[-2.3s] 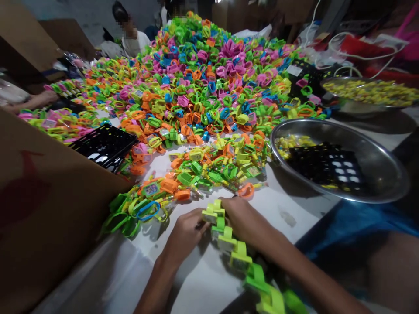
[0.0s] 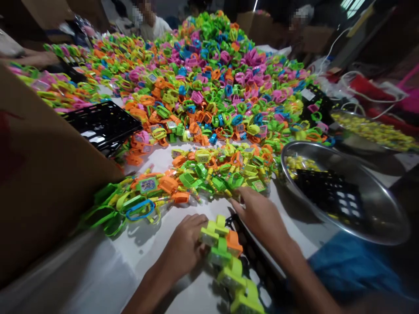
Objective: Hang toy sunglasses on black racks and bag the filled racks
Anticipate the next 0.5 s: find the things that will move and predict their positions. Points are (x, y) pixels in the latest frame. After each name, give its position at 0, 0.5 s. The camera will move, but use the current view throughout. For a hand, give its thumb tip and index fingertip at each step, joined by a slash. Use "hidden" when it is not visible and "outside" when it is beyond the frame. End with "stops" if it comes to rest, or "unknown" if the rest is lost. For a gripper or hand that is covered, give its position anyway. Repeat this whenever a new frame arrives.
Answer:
green plastic toy: (238, 194) (256, 205)
left hand: (202, 239)/(205, 245) (202, 241)/(215, 237)
right hand: (234, 200)/(235, 199) (247, 221)/(248, 228)

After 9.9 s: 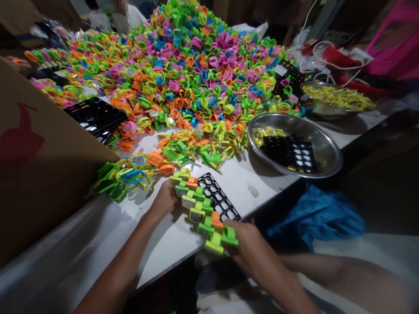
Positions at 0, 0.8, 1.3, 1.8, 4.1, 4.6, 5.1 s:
black plastic rack: (215, 201) (214, 228) (213, 227) (213, 226) hidden hidden (213, 220)
yellow-green plastic toy: (183, 174) (190, 185) (192, 186) (194, 187) hidden hidden (188, 189)
orange plastic toy: (192, 183) (196, 197) (198, 198) (200, 199) hidden hidden (197, 202)
green plastic toy: hidden (215, 156) (220, 182) (208, 189) hidden hidden (197, 186)
yellow-green plastic toy: hidden hidden hidden hidden (220, 191) (203, 200) (205, 200)
right hand: (231, 246)/(219, 233) (211, 169)/(212, 171) (203, 189)/(207, 196) (204, 195)/(207, 197) (207, 197)/(212, 204) (208, 208)/(197, 205) (191, 180)/(184, 181)

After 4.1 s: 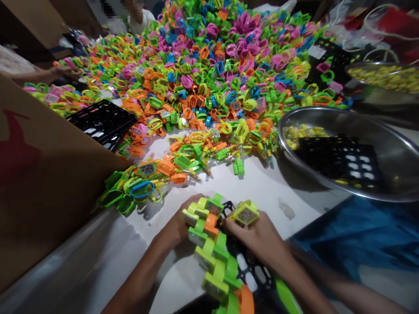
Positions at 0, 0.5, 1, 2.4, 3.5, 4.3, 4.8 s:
black plastic rack: hidden hidden (238, 256) (230, 241) (229, 241) (237, 242) (235, 246)
yellow-green plastic toy: hidden hidden (204, 207) (196, 193) (196, 195) (198, 196) hidden
orange plastic toy: hidden hidden (215, 227) (206, 210) (207, 211) (210, 211) (211, 212)
green plastic toy: hidden hidden (214, 205) (208, 192) (209, 192) (212, 193) (213, 193)
yellow-green plastic toy: (245, 214) (222, 224) (225, 224) (216, 207) stops
green plastic toy: hidden hidden hidden (254, 230) (245, 226) (229, 226) (230, 226)
right hand: (228, 221)/(235, 230) (230, 235)/(215, 229) (209, 204)/(200, 202) (230, 238)/(232, 236) (230, 230)/(231, 235) (230, 181)/(223, 170) (222, 182)/(224, 185)

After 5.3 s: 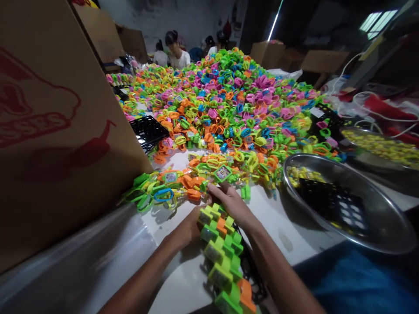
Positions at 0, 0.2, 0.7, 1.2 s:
orange plastic toy: (222, 226) (222, 226) (224, 223) (221, 217)
green plastic toy: (223, 174) (223, 174) (234, 173) (273, 261)
right hand: (206, 184)/(209, 197) (206, 184)/(210, 195) (216, 182)/(217, 190) (241, 253)/(243, 254)

